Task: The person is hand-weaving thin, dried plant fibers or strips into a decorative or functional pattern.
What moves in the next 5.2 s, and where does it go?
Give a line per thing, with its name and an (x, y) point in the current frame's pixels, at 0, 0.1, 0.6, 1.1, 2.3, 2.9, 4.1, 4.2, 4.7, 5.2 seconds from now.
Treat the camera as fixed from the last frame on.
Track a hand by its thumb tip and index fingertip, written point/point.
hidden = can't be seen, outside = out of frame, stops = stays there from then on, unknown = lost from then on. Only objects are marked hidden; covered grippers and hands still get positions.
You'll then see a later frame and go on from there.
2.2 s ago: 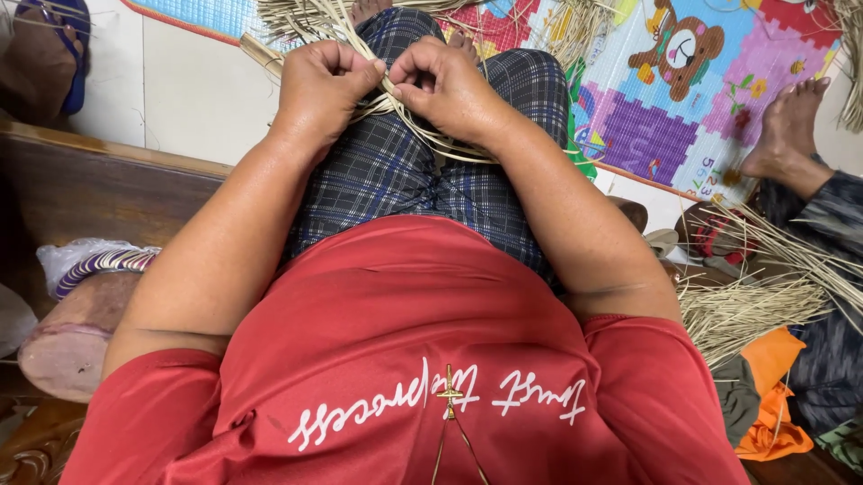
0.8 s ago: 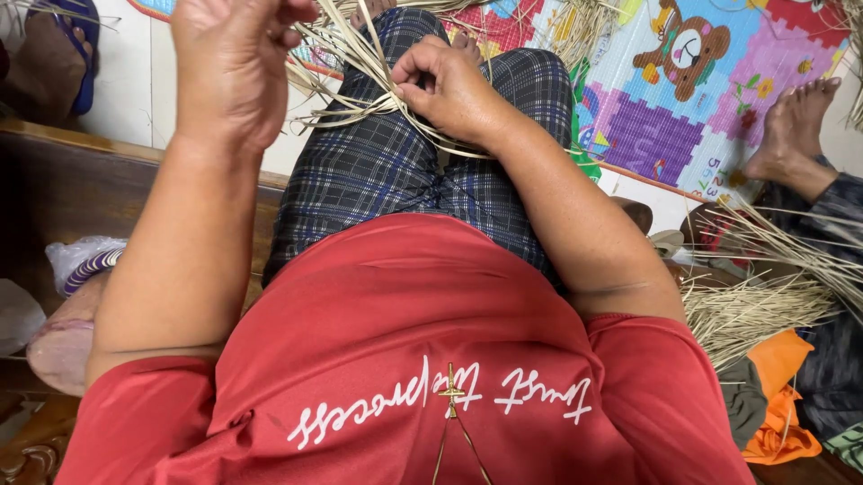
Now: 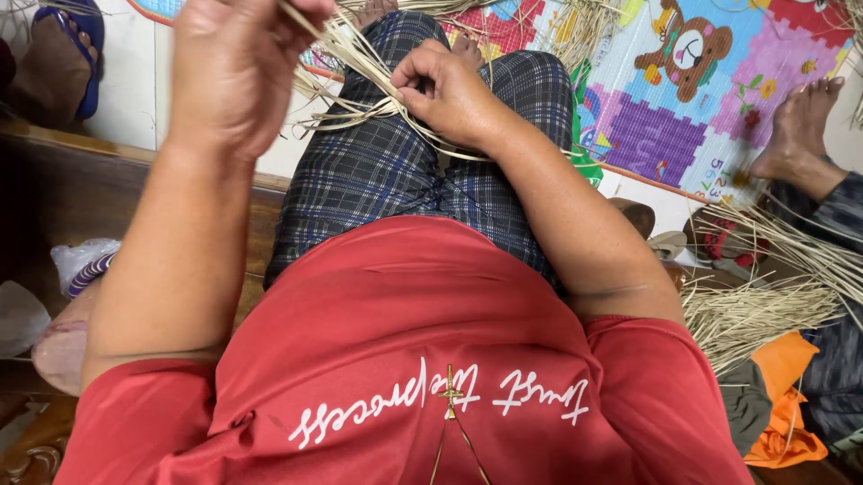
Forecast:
left hand: outside outside outside/(7, 48) (356, 98)/(355, 88) (371, 98)/(367, 85) (377, 102)/(365, 104) (379, 106)/(374, 112) stops
right hand: (403, 93)/(399, 90) (404, 93)/(400, 90) (400, 98)/(396, 93) (398, 101)/(392, 94) (398, 99)/(391, 92) (398, 99)/(393, 93) (406, 102)/(405, 97) (406, 103)/(405, 99) (412, 107)/(405, 101) (406, 140)/(419, 132)

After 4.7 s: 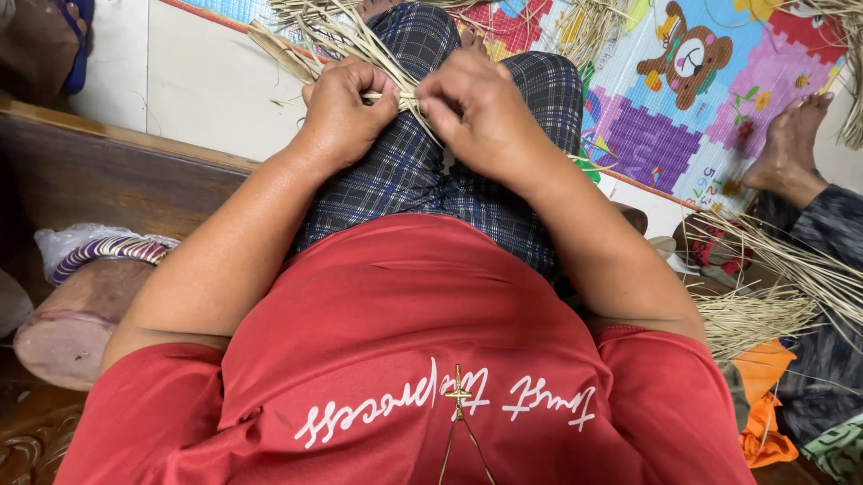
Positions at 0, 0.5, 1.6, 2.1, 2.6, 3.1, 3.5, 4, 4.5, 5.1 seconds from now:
right hand: (431, 102)/(424, 95) (419, 135)/(433, 128) (424, 101)/(401, 93) (421, 97)/(401, 90) (425, 85)/(415, 77) (418, 87)/(402, 80) (405, 82)/(400, 76) (429, 129)/(428, 120) (423, 145)/(428, 143) (421, 135)/(424, 134)

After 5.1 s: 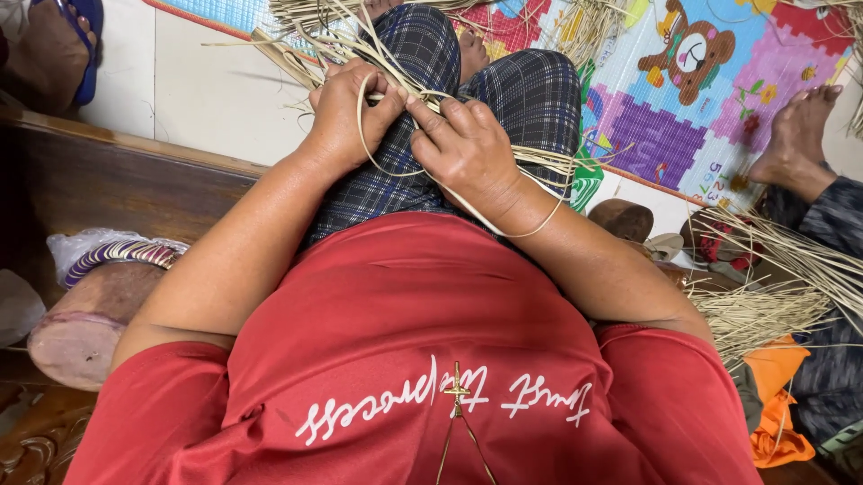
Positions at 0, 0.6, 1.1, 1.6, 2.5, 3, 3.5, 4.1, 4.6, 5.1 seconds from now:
right hand: (421, 135)/(424, 133) (446, 112)/(434, 106) (433, 119)/(425, 114) (428, 122)/(436, 114) (415, 84)/(419, 76) (412, 85)/(418, 78) unknown

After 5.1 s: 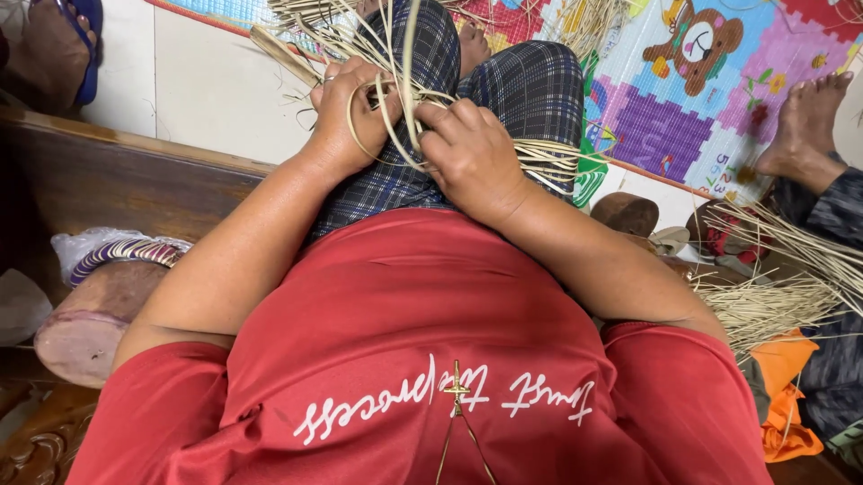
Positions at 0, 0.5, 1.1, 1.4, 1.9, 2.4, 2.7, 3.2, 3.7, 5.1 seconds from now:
right hand: (425, 151)/(424, 142) (420, 147)/(421, 137) (452, 107)/(454, 94) (435, 125)/(428, 125) (440, 120)/(450, 119) (444, 115)/(446, 113) (428, 89)/(431, 70) (414, 72)/(419, 69) (460, 2)/outside (421, 132)/(419, 130)

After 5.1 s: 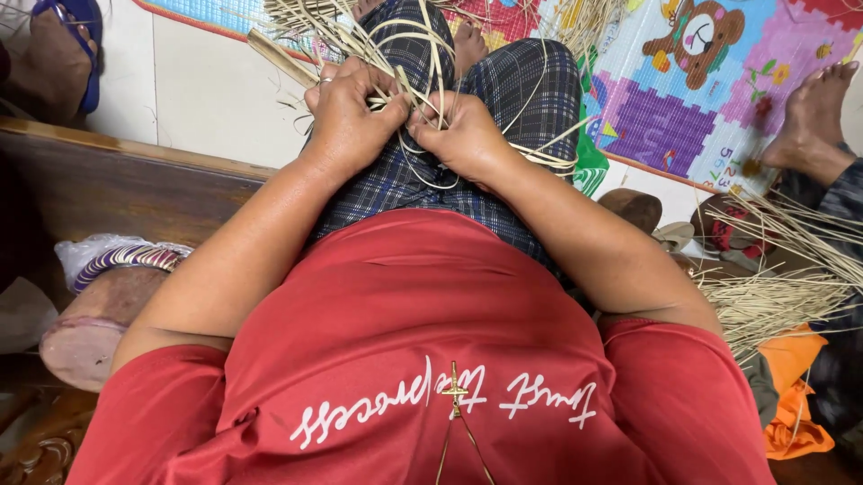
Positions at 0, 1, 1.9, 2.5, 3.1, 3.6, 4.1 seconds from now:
right hand: (416, 134)/(414, 132) (456, 103)/(471, 89) (437, 115)/(438, 104) (413, 88)/(415, 73) (432, 71)/(444, 63) (426, 101)/(427, 100) (459, 90)/(450, 69)

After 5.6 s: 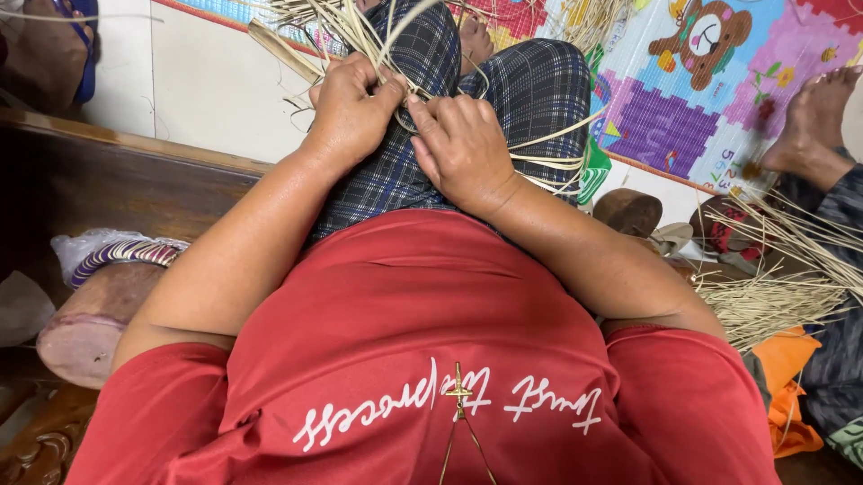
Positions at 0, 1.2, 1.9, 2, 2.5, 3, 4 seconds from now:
partly woven bundle of dried plant strips: (409, 92) (400, 101) (393, 96) stops
left hand: (398, 84)/(390, 102) outside (367, 78)/(395, 66) (372, 81)/(393, 65) (371, 79)/(390, 69) (367, 70)/(382, 65) (374, 92)/(357, 100)

